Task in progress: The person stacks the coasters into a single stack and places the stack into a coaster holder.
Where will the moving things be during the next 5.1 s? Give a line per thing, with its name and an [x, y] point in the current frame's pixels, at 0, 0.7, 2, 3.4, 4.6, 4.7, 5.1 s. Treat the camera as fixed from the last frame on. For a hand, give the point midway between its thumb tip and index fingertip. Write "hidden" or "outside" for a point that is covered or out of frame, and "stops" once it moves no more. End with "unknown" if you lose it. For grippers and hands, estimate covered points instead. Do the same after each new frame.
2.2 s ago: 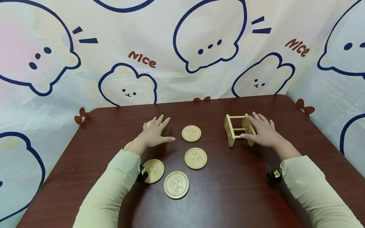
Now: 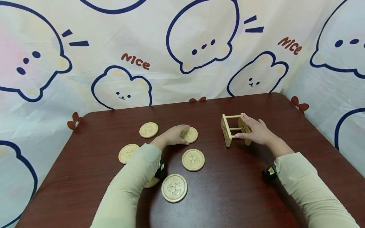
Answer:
round wooden coaster: [189, 135] [185, 136] [174, 142] [166, 147] stops
left hand: [186, 134] [182, 137] [170, 139] [164, 146] [186, 155] [188, 156] [192, 159]

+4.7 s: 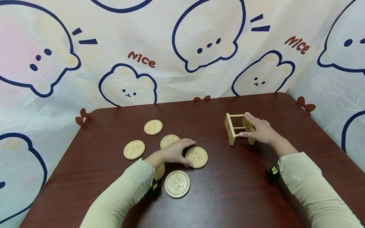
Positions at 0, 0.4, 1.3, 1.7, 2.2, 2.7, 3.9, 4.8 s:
round wooden coaster: [196, 157] [196, 157] [197, 157] [196, 156] [189, 149] [179, 143] [171, 141] [171, 142]
left hand: [191, 153] [195, 156] [195, 157] [194, 156] [187, 149] [177, 143] [168, 141] [168, 142]

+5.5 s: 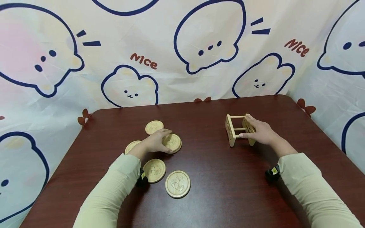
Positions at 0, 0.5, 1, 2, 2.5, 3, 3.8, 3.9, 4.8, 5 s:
round wooden coaster: [155, 127] [155, 127] [155, 127] [155, 127] [154, 127] [155, 127] [154, 124] [154, 124] [159, 129] [161, 131]
left hand: [169, 141] [166, 135] [159, 128] [151, 125] [151, 126] [152, 126] [151, 124] [151, 124] [157, 129] [158, 131]

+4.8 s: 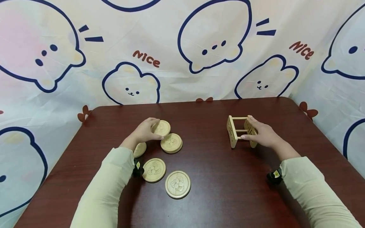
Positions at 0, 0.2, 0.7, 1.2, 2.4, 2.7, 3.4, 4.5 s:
round wooden coaster: [161, 129] [162, 130] [166, 135] [170, 139] stops
left hand: [158, 128] [159, 130] [163, 135] [166, 139] [169, 140] [169, 140] [164, 137] [147, 141]

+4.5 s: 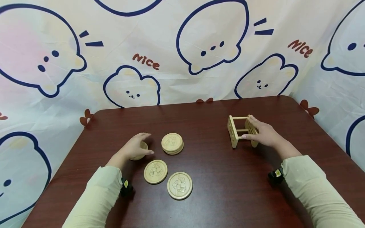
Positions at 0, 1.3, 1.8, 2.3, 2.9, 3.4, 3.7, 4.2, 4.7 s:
round wooden coaster: [137, 151] [138, 150] [138, 149] [138, 149] [142, 147] [145, 143] [150, 142] [154, 140] [162, 139]
left hand: [148, 143] [136, 148] [136, 149] [137, 149] [140, 146] [144, 142] [148, 141] [154, 140] [161, 139]

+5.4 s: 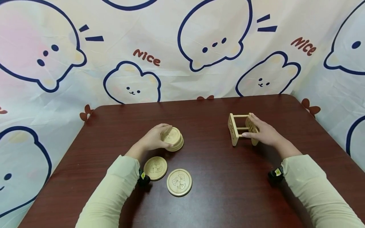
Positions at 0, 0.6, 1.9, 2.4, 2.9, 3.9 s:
left hand: [168, 135] [170, 136] [163, 139] [157, 144] [155, 149] [154, 161]

